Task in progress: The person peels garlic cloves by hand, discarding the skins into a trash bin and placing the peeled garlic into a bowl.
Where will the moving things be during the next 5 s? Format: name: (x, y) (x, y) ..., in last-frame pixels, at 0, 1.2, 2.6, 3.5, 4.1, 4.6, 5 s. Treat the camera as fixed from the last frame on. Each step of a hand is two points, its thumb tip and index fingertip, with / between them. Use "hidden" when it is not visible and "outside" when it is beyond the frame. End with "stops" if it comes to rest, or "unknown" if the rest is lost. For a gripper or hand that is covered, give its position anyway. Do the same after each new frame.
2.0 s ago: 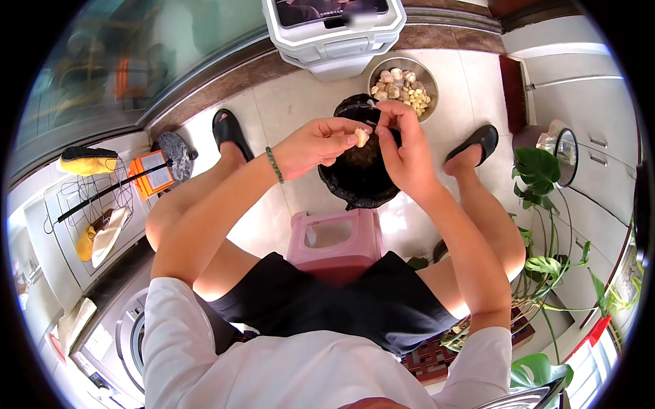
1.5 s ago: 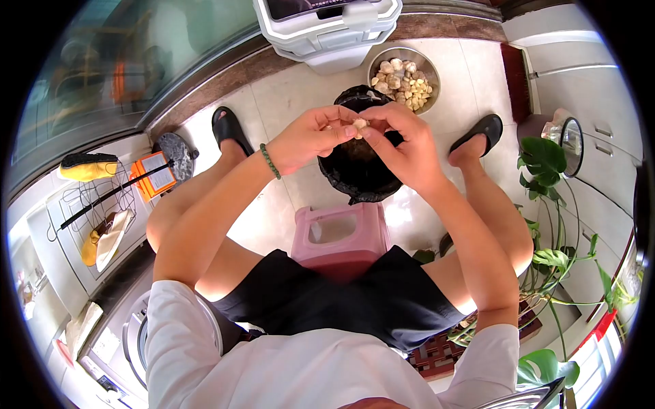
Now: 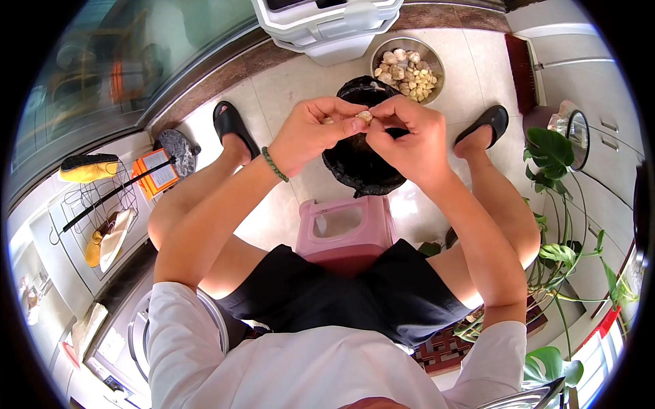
pale garlic clove: (363, 118) (362, 118) (359, 118) (356, 124) (350, 128) (347, 132) (350, 124)
left hand: (359, 124)/(366, 116) (354, 112)/(369, 111) (356, 109)/(363, 117) (353, 118)/(363, 127) (347, 117)/(353, 130) (346, 123)/(351, 135) (347, 116)/(354, 127)
right hand: (372, 120)/(377, 119) (378, 117)/(376, 111) (373, 120)/(374, 105) (369, 132)/(362, 115) (369, 132)/(352, 117) (364, 137)/(344, 118) (366, 128)/(361, 109)

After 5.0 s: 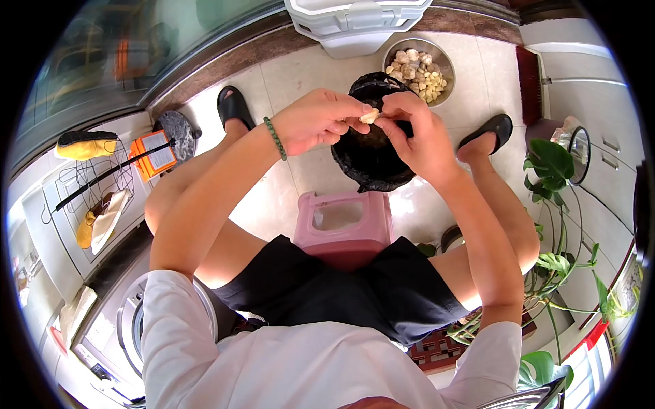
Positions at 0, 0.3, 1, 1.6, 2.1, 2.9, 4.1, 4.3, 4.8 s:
pale garlic clove: (369, 117) (369, 117) (374, 107) (374, 104) (373, 103) (375, 83) (377, 95) (379, 98) (385, 101)
left hand: (368, 108)/(373, 120) (368, 108)/(374, 120) (375, 109)/(381, 106) (375, 106)/(381, 103) (373, 100)/(383, 100) (368, 79)/(382, 82) (372, 99)/(380, 87) (373, 102)/(382, 90) (382, 108)/(388, 97)
right hand: (385, 122)/(384, 102) (382, 121)/(382, 103) (385, 114)/(387, 88) (388, 109)/(374, 85) (388, 104)/(376, 77) (395, 110)/(395, 86) (391, 104)/(392, 104) (387, 105)/(391, 104) (393, 105)/(396, 102)

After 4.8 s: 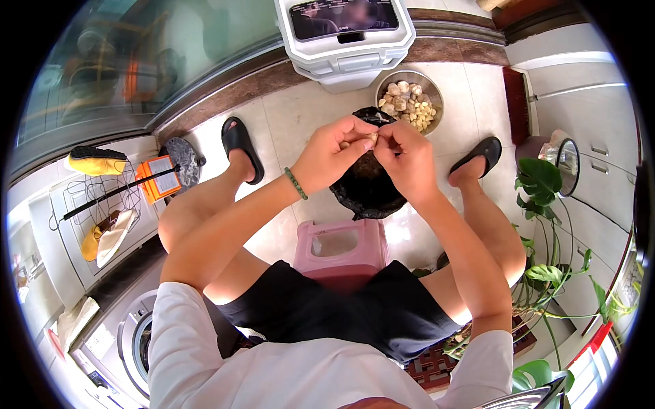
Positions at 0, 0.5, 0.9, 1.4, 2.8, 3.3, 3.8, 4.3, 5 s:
pale garlic clove: (372, 138) (372, 137) (373, 143) (373, 138) (374, 136) (374, 140) (377, 137) (377, 133) (363, 128)
left hand: (369, 144)/(375, 134) (370, 141)/(378, 135) (375, 145)/(384, 138) (369, 141)/(380, 134) (366, 131)/(386, 133) (373, 146)/(385, 143) (375, 149)/(386, 136) (371, 139)/(380, 122) (360, 128)/(367, 124)
right hand: (379, 141)/(382, 138) (384, 139)/(383, 130) (380, 142)/(382, 137) (382, 140)/(382, 134) (394, 152)/(396, 146) (389, 146)/(385, 134) (388, 137)/(391, 134) (386, 135)/(391, 135) (379, 164)/(378, 163)

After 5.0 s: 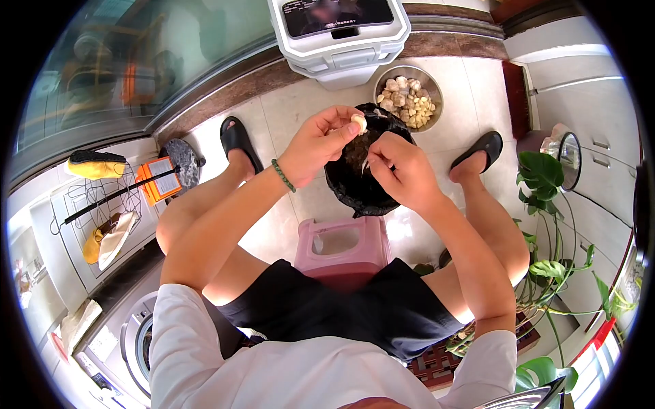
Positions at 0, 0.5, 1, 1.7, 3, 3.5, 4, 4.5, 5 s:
pale garlic clove: (359, 124) (363, 129) (364, 135) (366, 131) (373, 141) hidden hidden hidden hidden
garlic clove with papery tip: hidden hidden (334, 138) hidden hidden (341, 148) (374, 150) (374, 148) (373, 154)
left hand: (356, 124)/(363, 120) (362, 132)/(368, 123) (365, 143)/(361, 133) (366, 134)/(367, 136) (365, 137)/(373, 145) (346, 123)/(360, 136) (364, 125)/(387, 140) (370, 149)/(378, 142) (370, 157)/(379, 150)
right hand: (377, 161)/(375, 159) (370, 151)/(378, 144) (379, 145)/(382, 140) (390, 142)/(391, 145) (376, 149)/(373, 138) (380, 163)/(380, 150) (383, 161)/(384, 152) (379, 160)/(385, 156) (381, 165)/(383, 161)

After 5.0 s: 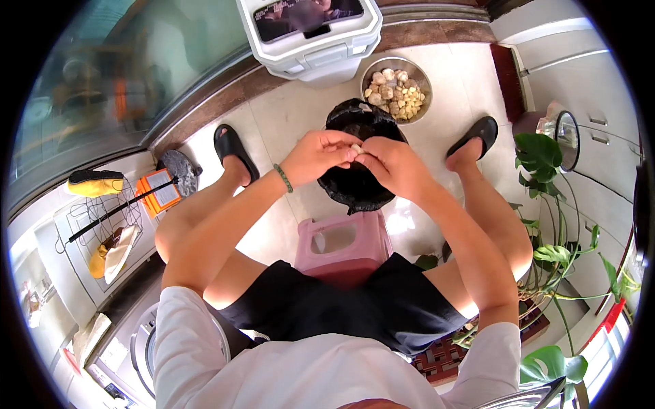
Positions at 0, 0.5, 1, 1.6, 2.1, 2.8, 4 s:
garlic clove with papery tip: (356, 149) (351, 146) (350, 137) (351, 140) (351, 146) (350, 144) (351, 138)
left hand: (352, 152)/(362, 144) (348, 150)/(354, 142) (346, 147)/(352, 132) (347, 146)/(354, 131) (348, 153)/(358, 142) (348, 151)/(357, 141) (347, 146)/(357, 132)
right hand: (364, 159)/(367, 155) (362, 160)/(369, 161) (365, 149)/(367, 139) (366, 143)/(362, 137) (362, 152)/(348, 138) (361, 150)/(345, 130) (359, 145)/(356, 127)

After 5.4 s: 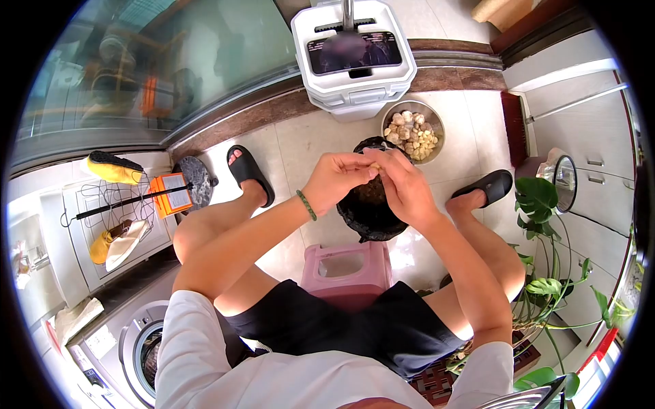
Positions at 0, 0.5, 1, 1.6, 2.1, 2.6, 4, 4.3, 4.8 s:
garlic clove with papery tip: (376, 166) (370, 158) (365, 152) (369, 157) (376, 167) (383, 165) (380, 166) (384, 170) (382, 174)
left hand: (372, 173)/(379, 165) (370, 165)/(380, 158) (360, 151)/(369, 146) (363, 160)/(370, 147) (374, 176)/(382, 162) (379, 168)/(389, 156) (377, 170)/(384, 158) (378, 171)/(387, 158) (378, 174)/(383, 165)
right hand: (387, 175)/(370, 152) (380, 172)/(377, 161) (375, 190)/(370, 177) (385, 188)/(385, 186) (389, 171)/(389, 165) (391, 166)/(396, 164) (389, 170)/(396, 167) (396, 165)/(403, 160) (397, 165)/(401, 158)

